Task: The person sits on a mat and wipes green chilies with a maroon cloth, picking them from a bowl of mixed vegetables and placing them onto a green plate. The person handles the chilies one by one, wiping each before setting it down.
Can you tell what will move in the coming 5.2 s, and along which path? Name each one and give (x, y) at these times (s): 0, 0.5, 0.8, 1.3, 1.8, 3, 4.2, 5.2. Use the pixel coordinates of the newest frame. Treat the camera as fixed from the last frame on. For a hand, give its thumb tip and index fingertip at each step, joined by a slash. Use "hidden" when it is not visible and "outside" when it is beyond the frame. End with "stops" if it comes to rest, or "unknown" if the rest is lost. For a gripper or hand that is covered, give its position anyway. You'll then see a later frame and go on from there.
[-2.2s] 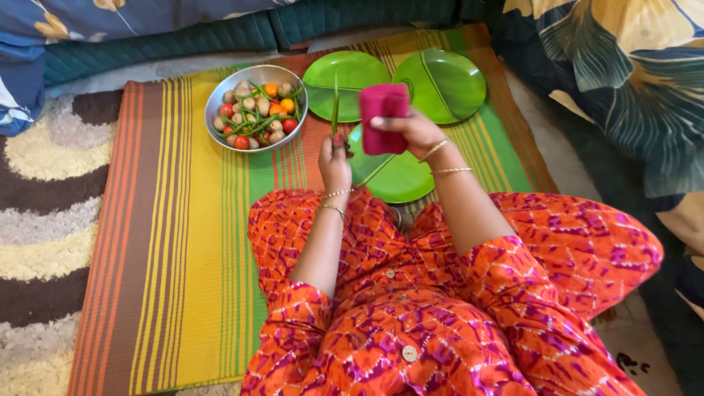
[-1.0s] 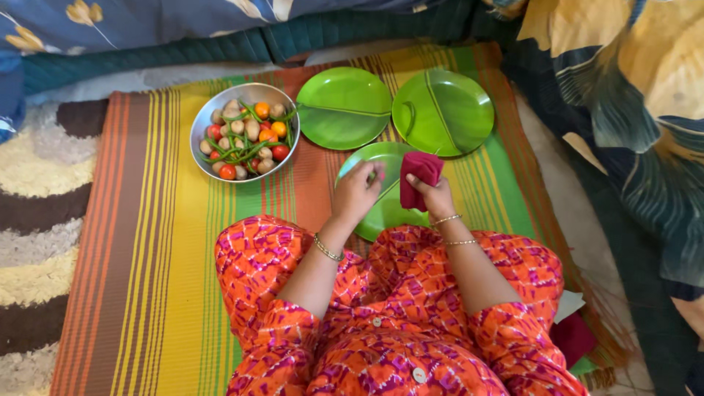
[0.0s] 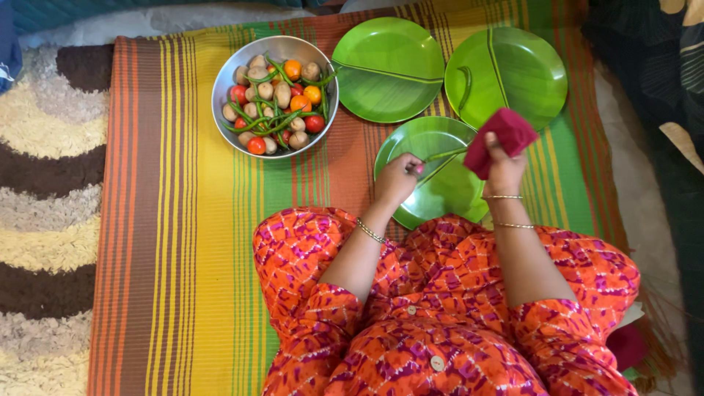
maroon cloth: (498, 141) (444, 166) (445, 164) (480, 155) (443, 171) (446, 166) (487, 151) (443, 157)
straight green chili: (442, 155) (444, 152) (453, 151) (446, 158) (443, 157) (451, 152) (422, 137) (450, 148)
left hand: (420, 167)/(420, 164) (420, 164)/(422, 158) (432, 175)/(427, 171) (426, 171)/(417, 170) (425, 163)/(424, 164) (429, 178)/(426, 175) (418, 157)/(413, 151) (427, 173)/(432, 174)
right hand: (490, 137)/(498, 131) (438, 165)/(440, 156) (434, 165)/(437, 159) (473, 144)/(477, 141) (437, 175)/(431, 154) (437, 165)/(442, 157) (489, 137)/(491, 133) (447, 155)/(442, 149)

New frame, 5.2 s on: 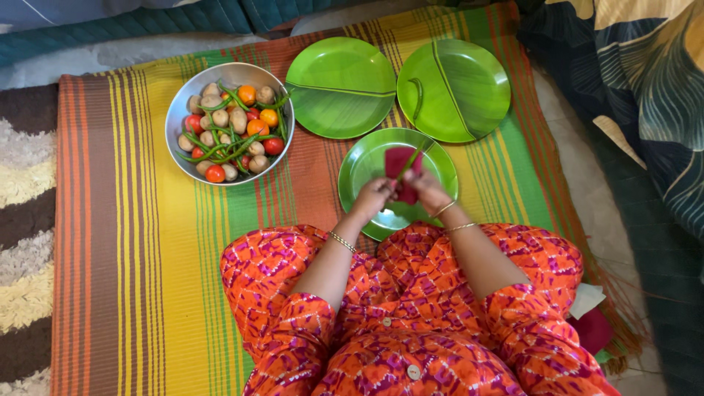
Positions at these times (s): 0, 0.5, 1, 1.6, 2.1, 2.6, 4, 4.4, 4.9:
maroon cloth: (403, 172) (420, 171) (403, 181) (414, 179) (451, 162) (407, 176) (421, 169) (456, 157) (406, 174)
straight green chili: (409, 163) (416, 174) hidden hidden (388, 152) (404, 168) (398, 177) (389, 160) (409, 166)
left hand: (392, 188)/(397, 189) (393, 191)/(399, 197) (376, 178)/(379, 176) (401, 190)/(399, 194) (383, 173)/(381, 178) (394, 196)/(393, 191) (391, 184)/(389, 182) (379, 172)/(380, 173) (399, 190)/(399, 195)
right hand: (406, 170)/(401, 164) (416, 160)/(417, 159) (401, 177)/(397, 167) (412, 166)/(410, 169) (457, 148)/(456, 148) (398, 180)/(402, 173) (414, 169)/(415, 162) (446, 151)/(453, 145) (398, 177)/(403, 169)

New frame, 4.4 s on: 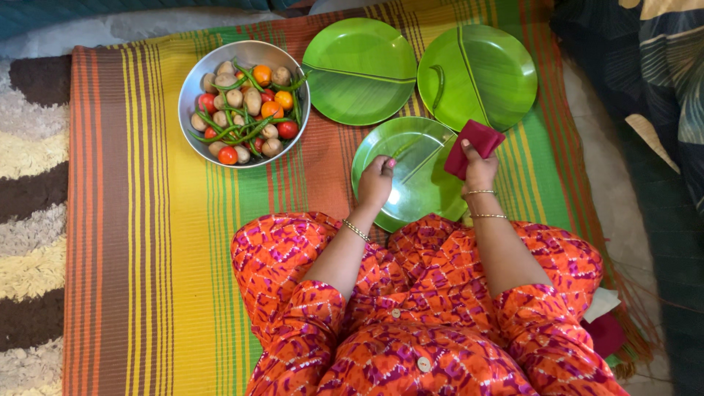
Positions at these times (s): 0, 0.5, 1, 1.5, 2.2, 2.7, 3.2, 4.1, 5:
maroon cloth: (473, 148) (421, 165) (447, 155) (436, 163) (458, 110) (447, 99) (505, 135) (441, 172) (435, 174)
straight green chili: (404, 150) (424, 156) (429, 163) (390, 136) (449, 81) (442, 67) (439, 88) stops
left hand: (393, 161)/(394, 162) (412, 180)/(412, 185) (419, 180)/(415, 184) (394, 160)/(402, 162) (418, 169)/(424, 174) (419, 165)/(425, 167) (414, 159)/(416, 159) (260, 130)/(254, 123) (252, 119)/(240, 115)
right hand: (463, 142)/(471, 136) (413, 167)/(418, 160) (439, 149)/(443, 143) (433, 156)/(433, 152) (450, 105)/(456, 103) (439, 94)/(448, 93) (500, 125)/(505, 114) (433, 167)/(438, 162) (426, 169)/(431, 165)

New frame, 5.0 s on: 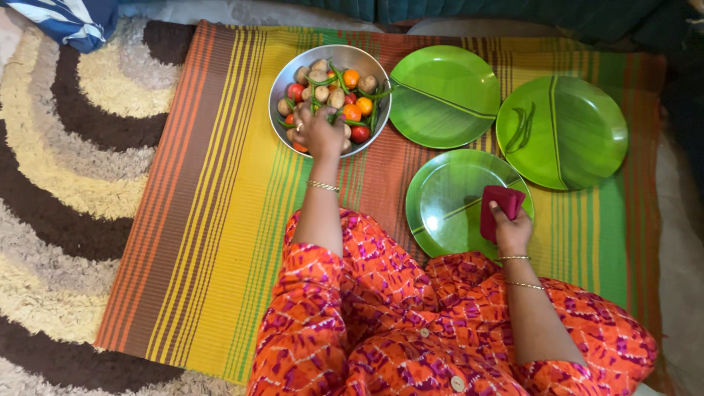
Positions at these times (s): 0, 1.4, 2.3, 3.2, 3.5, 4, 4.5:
maroon cloth: (500, 211) (472, 210) (475, 210) (485, 204) (493, 203) (498, 204) (510, 202)
long curved green chili: hidden (464, 204) (448, 150) (482, 209) (473, 202) (470, 195) (446, 179)
left hand: (342, 117)/(333, 112) (465, 204)/(467, 206) (419, 154)/(421, 152) (454, 200)/(450, 195) (443, 187)/(439, 182) (444, 179)/(437, 175) (429, 170)/(431, 166)
right hand: (493, 204)/(499, 201) (465, 211)/(463, 204) (469, 209)/(469, 205) (478, 204)/(479, 199) (487, 201)/(489, 192) (489, 201)/(493, 194) (501, 198)/(504, 191)

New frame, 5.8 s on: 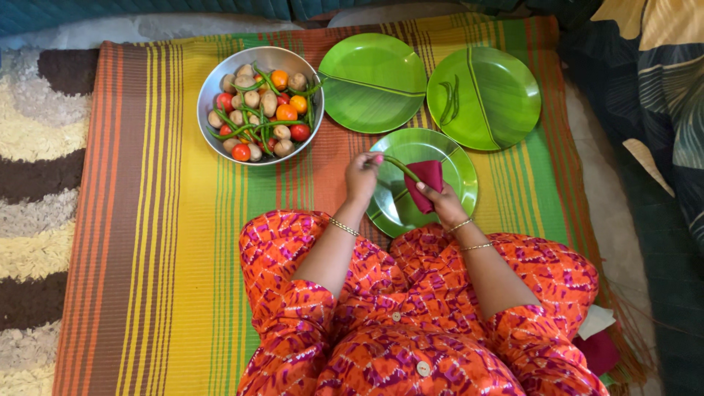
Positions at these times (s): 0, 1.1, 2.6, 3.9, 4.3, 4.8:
maroon cloth: (424, 184) (432, 177) (421, 186) (426, 183) (452, 175) (457, 174)
long curved green chili: (405, 169) (434, 181) (436, 178) (435, 184) (418, 173) (424, 170)
left hand: (380, 158)/(382, 155) (404, 179)/(404, 175) (400, 189)/(404, 180) (405, 192)/(404, 185) (390, 178)/(388, 174) (401, 177)/(400, 178)
right hand: (419, 185)/(418, 182) (427, 179)/(426, 174) (420, 194)/(420, 182) (419, 189)/(421, 176) (445, 167)/(449, 161) (450, 165)/(454, 160)

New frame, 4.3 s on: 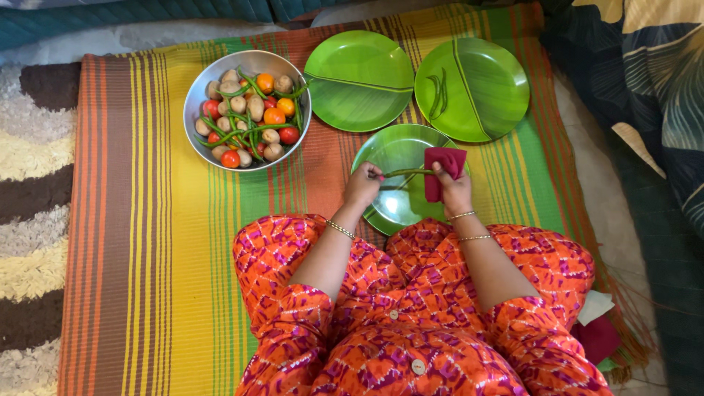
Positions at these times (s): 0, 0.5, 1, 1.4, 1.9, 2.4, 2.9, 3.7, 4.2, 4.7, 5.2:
maroon cloth: (443, 172) (448, 170) (430, 176) (425, 177) (447, 171) (451, 170) (423, 184) (455, 170) (408, 181) (478, 90) (471, 109)
long curved green chili: (409, 172) (415, 168) (408, 178) (424, 173) (421, 177) (395, 146) (416, 172) (425, 186) (422, 152) (452, 113) (479, 79)
left hand: (382, 178)/(380, 174) (392, 177)/(391, 177) (394, 172)/(400, 184) (401, 187)/(405, 199) (397, 186)/(399, 197) (381, 162)/(388, 173) (402, 198)/(402, 192) (399, 193)/(399, 187) (394, 181)/(398, 174) (410, 171)/(409, 152) (406, 171)/(408, 153)
right hand: (436, 165)/(439, 158) (440, 163)/(444, 157) (425, 170)/(426, 164) (418, 175)/(421, 168) (439, 165)/(445, 160) (450, 161)/(451, 158) (420, 176)/(420, 174) (456, 154)/(457, 153) (410, 172)/(405, 166) (476, 80)/(476, 75) (468, 98)/(467, 95)

